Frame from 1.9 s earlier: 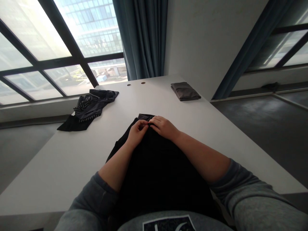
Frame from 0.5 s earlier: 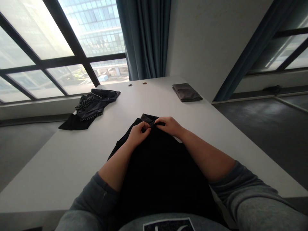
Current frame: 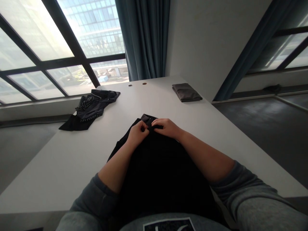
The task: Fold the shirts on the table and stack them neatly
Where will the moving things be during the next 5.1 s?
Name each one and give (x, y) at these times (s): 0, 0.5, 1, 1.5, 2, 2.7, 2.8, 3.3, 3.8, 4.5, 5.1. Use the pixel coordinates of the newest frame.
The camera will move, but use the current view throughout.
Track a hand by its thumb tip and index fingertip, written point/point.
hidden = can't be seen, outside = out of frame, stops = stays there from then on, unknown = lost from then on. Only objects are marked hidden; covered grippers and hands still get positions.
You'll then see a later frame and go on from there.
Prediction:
left hand: (147, 130)/(146, 130) (148, 128)/(147, 126) (149, 128)/(147, 128) (147, 129)/(148, 127) (148, 128)/(151, 120) (151, 134)/(152, 134) (149, 130)/(150, 131) (148, 126)/(148, 128) (152, 128)/(151, 126) (150, 128)/(149, 127) (151, 128)/(152, 125)
right hand: (155, 130)/(150, 129) (153, 130)/(151, 126) (151, 125)/(155, 128) (157, 131)/(152, 128) (156, 131)/(153, 132) (160, 138)/(157, 141) (162, 136)/(160, 138) (157, 130)/(154, 132) (154, 126)/(151, 127) (154, 126)/(150, 127) (154, 125)/(151, 115)

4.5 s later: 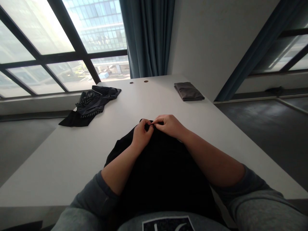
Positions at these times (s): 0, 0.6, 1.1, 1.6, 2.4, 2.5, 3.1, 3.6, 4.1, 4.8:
black polo shirt: (160, 172) (160, 172) (160, 172) (160, 172) (156, 184) (156, 188) (160, 196) (152, 160) (152, 160) (151, 158)
left hand: (151, 126)/(150, 125) (153, 126)/(153, 123) (154, 127)/(153, 124) (148, 126)/(155, 119) (142, 119)/(138, 121) (140, 112)/(134, 112) (111, 37)/(106, 25) (126, 70)/(130, 61) (138, 124)/(135, 119) unknown
right hand: (156, 124)/(151, 125) (156, 124)/(153, 113) (155, 124)/(156, 119) (164, 125)/(160, 124) (183, 122)/(180, 121) (185, 113)/(184, 114) (181, 13)/(184, 6) (156, 67)/(159, 60) (166, 125)/(164, 117) (177, 108)/(175, 106)

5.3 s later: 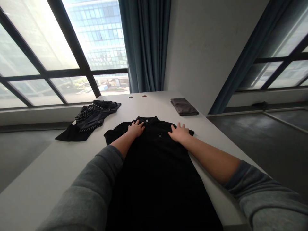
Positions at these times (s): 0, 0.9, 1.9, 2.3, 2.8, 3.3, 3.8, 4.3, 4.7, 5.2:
black polo shirt: (155, 170) (153, 161) (151, 163) (150, 165) (150, 167) (150, 167) (150, 167) (150, 167) (150, 167) (160, 163)
left hand: (145, 127)/(144, 122) (144, 120)/(141, 116) (109, 130)/(105, 129) (106, 132)/(103, 131) (123, 160)/(126, 149) (110, 198)/(107, 177) (118, 164)/(119, 157) (129, 129)/(128, 125) (128, 130)/(125, 126) (169, 121)/(168, 119)
right hand: (166, 131)/(170, 125) (152, 120)/(153, 115) (181, 124)/(184, 122) (182, 124)/(185, 121) (178, 137)/(176, 131) (182, 193)/(174, 174) (183, 156)/(179, 146) (174, 128)/(175, 125) (179, 129)/(184, 126) (189, 126)/(185, 124)

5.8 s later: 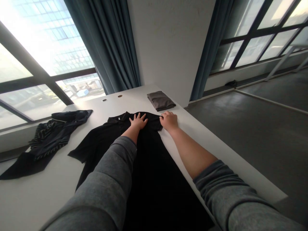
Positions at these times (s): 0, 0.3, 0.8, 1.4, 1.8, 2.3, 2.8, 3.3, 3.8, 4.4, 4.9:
black polo shirt: (144, 167) (140, 168) (133, 173) (133, 173) (133, 173) (133, 173) (133, 173) (136, 174) (136, 177) (137, 177) (136, 174)
left hand: (148, 119)/(146, 114) (135, 120)/(131, 116) (93, 143)/(90, 138) (76, 152)/(79, 144) (74, 187)/(80, 171) outside/(99, 215) (74, 217)/(81, 195) (73, 152)/(68, 152) (81, 142)/(74, 139) (113, 134)/(109, 135) (106, 135)/(101, 132)
right hand: (160, 117)/(160, 116) (154, 126)/(157, 118) (155, 125)/(158, 119) (156, 132)/(154, 125) (161, 153)/(157, 141) (169, 213)/(158, 189) (168, 171)/(162, 158) (158, 122)/(159, 120) (157, 127)/(159, 121) stops

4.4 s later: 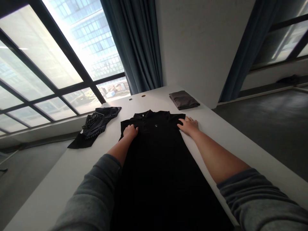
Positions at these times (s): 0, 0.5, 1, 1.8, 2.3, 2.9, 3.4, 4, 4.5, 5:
black polo shirt: (156, 168) (155, 166) (153, 165) (154, 165) (154, 166) (154, 166) (152, 170) (146, 168) (149, 168) (159, 162)
left hand: (138, 127)/(135, 128) (132, 128)/(128, 125) (118, 143)/(121, 139) (116, 149)/(117, 144) (118, 151)/(121, 142) (115, 167)/(114, 156) (103, 203)/(101, 205) (99, 221)/(101, 219) (104, 220)/(112, 202) (145, 197)/(148, 193)
right hand: (178, 124)/(179, 119) (178, 124)/(179, 118) (179, 119)/(179, 113) (161, 135)/(159, 127) (163, 132)/(160, 125) (176, 148)/(172, 139) (141, 142)/(141, 141) (123, 134)/(123, 131) (128, 124)/(130, 125) (139, 128)/(142, 126)

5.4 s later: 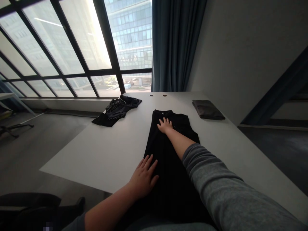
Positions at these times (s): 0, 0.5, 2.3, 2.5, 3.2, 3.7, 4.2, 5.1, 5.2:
black polo shirt: (169, 160) (165, 154) (162, 144) (164, 146) (163, 143) (160, 143) (160, 143) (162, 146) (163, 145)
left hand: (157, 177)/(158, 161) (153, 161)/(153, 148) (160, 171)/(161, 171) (156, 173)/(157, 172) (160, 172)/(165, 157) (128, 171)/(140, 177) (138, 168)/(148, 160) (137, 185)/(151, 180) (138, 184)/(151, 178)

